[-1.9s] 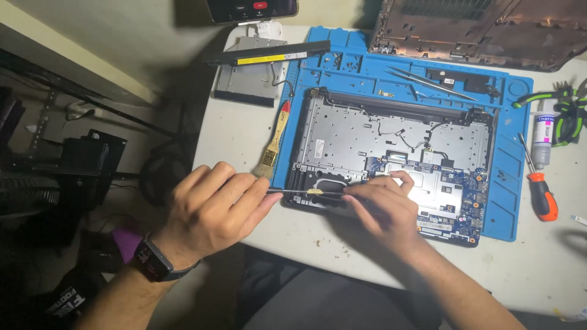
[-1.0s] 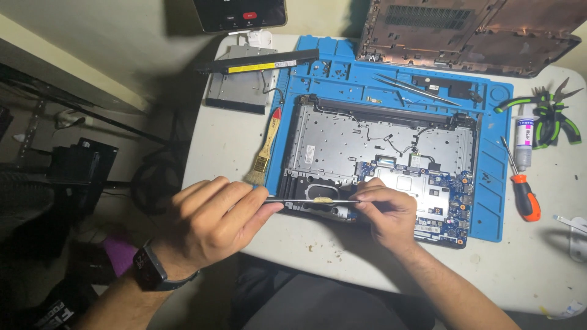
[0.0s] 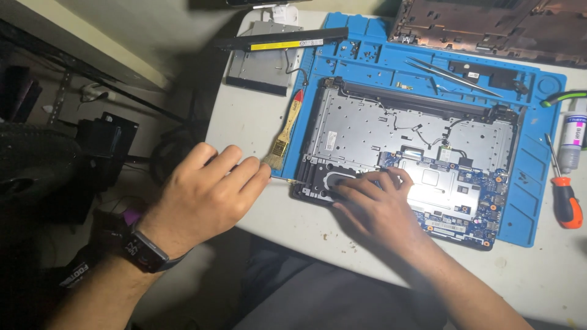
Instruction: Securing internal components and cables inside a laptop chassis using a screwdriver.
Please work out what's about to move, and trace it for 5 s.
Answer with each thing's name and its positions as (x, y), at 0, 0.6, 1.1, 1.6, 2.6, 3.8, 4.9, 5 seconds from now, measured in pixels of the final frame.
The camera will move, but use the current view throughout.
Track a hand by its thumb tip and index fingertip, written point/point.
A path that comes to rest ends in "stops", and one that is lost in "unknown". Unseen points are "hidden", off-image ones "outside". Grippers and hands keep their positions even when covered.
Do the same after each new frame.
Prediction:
precision screwdriver with blue cap and taped shaft: (274, 179) (280, 183) (281, 183) (288, 184) hidden hidden hidden hidden
left hand: (262, 161)/(257, 170) (263, 167)/(253, 190) (264, 167)/(253, 189) (265, 168)/(253, 195) (294, 184)/(287, 193) (289, 191)/(284, 194) (301, 194)/(296, 202) (300, 197)/(296, 203)

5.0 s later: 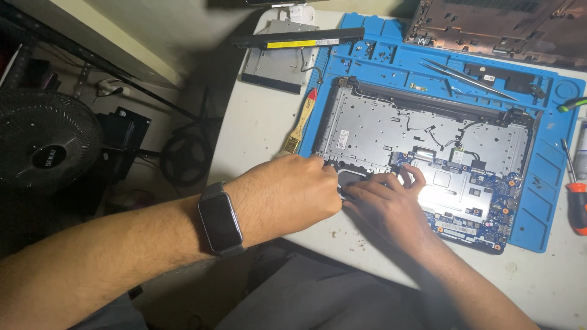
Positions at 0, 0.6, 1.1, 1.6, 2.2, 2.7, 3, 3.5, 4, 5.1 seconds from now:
left hand: (313, 191)/(309, 197) (311, 188)/(310, 190) (314, 185)/(316, 191) (314, 184)/(314, 192) (318, 189)/(318, 195) (311, 182)/(314, 190) (285, 166)/(286, 188) (267, 160)/(274, 187) (275, 162)/(280, 185) (280, 164)/(281, 188)

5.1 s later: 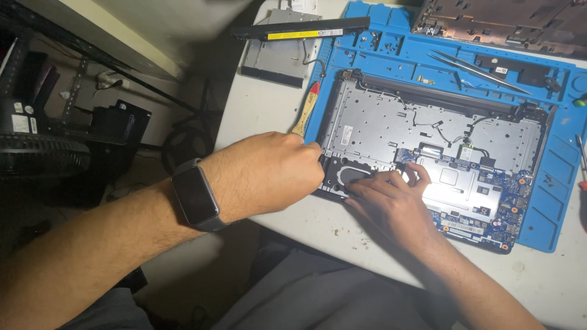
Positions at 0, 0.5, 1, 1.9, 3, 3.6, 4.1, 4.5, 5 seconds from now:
left hand: (283, 161)/(284, 186) (321, 176)/(316, 184) (316, 185)/(311, 193) (315, 186)/(312, 192) (314, 180)/(316, 185) (319, 162)/(321, 171) (326, 168)/(331, 177) (323, 157)/(332, 173) (333, 169)/(328, 179)
right hand: (346, 197)/(350, 190) (350, 200)/(353, 189) (349, 200)/(352, 187) (350, 198)/(352, 187) (349, 198)/(352, 186) (340, 198)/(336, 175) (338, 196)/(337, 172) (338, 191)/(336, 168) (342, 194)/(338, 174)

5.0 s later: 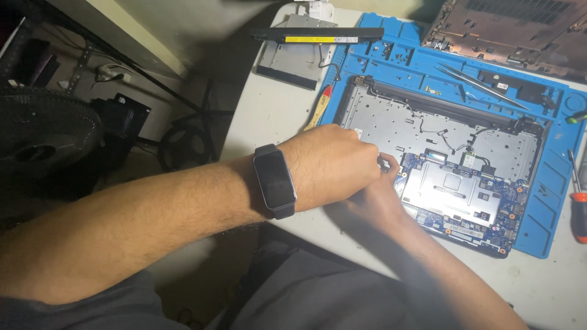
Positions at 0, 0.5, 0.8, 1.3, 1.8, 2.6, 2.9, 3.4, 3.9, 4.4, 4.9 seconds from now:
left hand: (350, 169)/(345, 178) (352, 172)/(354, 180) (336, 171)/(334, 177) (335, 168)/(334, 173) (335, 169)/(332, 173) (337, 171)/(335, 177) (341, 167)/(336, 171) (342, 166)/(337, 173) (336, 162)/(331, 169) (344, 179)/(341, 183) (349, 175)/(344, 188)
right hand: (349, 196)/(346, 176) (358, 193)/(353, 175) (366, 180)/(362, 159) (363, 178)/(362, 165) (359, 182)/(361, 162) (358, 185)/(359, 169) (355, 183)/(358, 169) (366, 180)/(361, 165) (363, 174)/(363, 164) (367, 180)/(364, 164) (370, 184)/(365, 168)

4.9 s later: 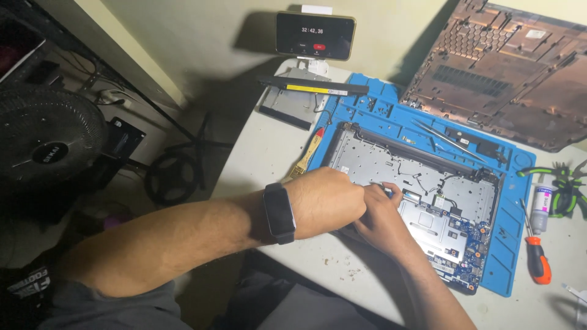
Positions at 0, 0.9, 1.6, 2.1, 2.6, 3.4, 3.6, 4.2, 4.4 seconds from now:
precision screwdriver with blue cap and taped shaft: hidden hidden hidden hidden (321, 189) (321, 199) (320, 191) (331, 198) (329, 197)
left hand: (336, 205)/(331, 215) (339, 207)/(333, 215) (328, 208)/(324, 216) (304, 182)/(305, 204) (319, 190)/(325, 187) (327, 200)/(327, 195) (318, 193)/(317, 189) (321, 197)/(318, 195) (318, 196)/(316, 194)
right hand: (354, 218)/(349, 202) (355, 215)/(353, 199) (354, 217)/(350, 202) (357, 195)/(354, 193) (362, 193)/(368, 185) (372, 193)/(368, 200) (386, 192)/(385, 196) (387, 189)/(391, 188) (385, 189)/(388, 188)

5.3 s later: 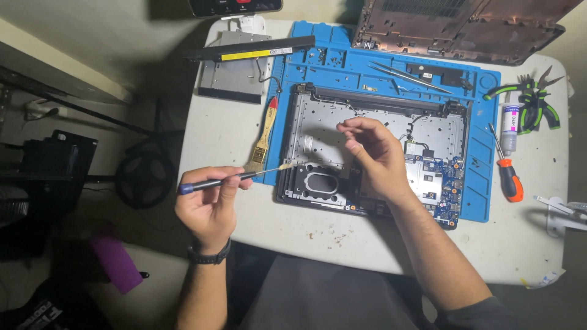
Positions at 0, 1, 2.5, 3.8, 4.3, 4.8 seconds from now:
precision screwdriver with blue cap and taped shaft: (239, 177) (277, 132) (284, 149) (293, 151) (287, 154) (287, 153)
left hand: (235, 173)/(224, 175) (294, 127)/(280, 132) (291, 147)/(289, 147) (297, 152)/(293, 147) (286, 154)/(297, 157) (283, 157)/(289, 159)
right hand: (347, 141)/(346, 121) (288, 166)/(293, 146) (284, 154)/(284, 137) (282, 159)/(294, 142) (282, 160)/(288, 133) (288, 157)/(288, 128)

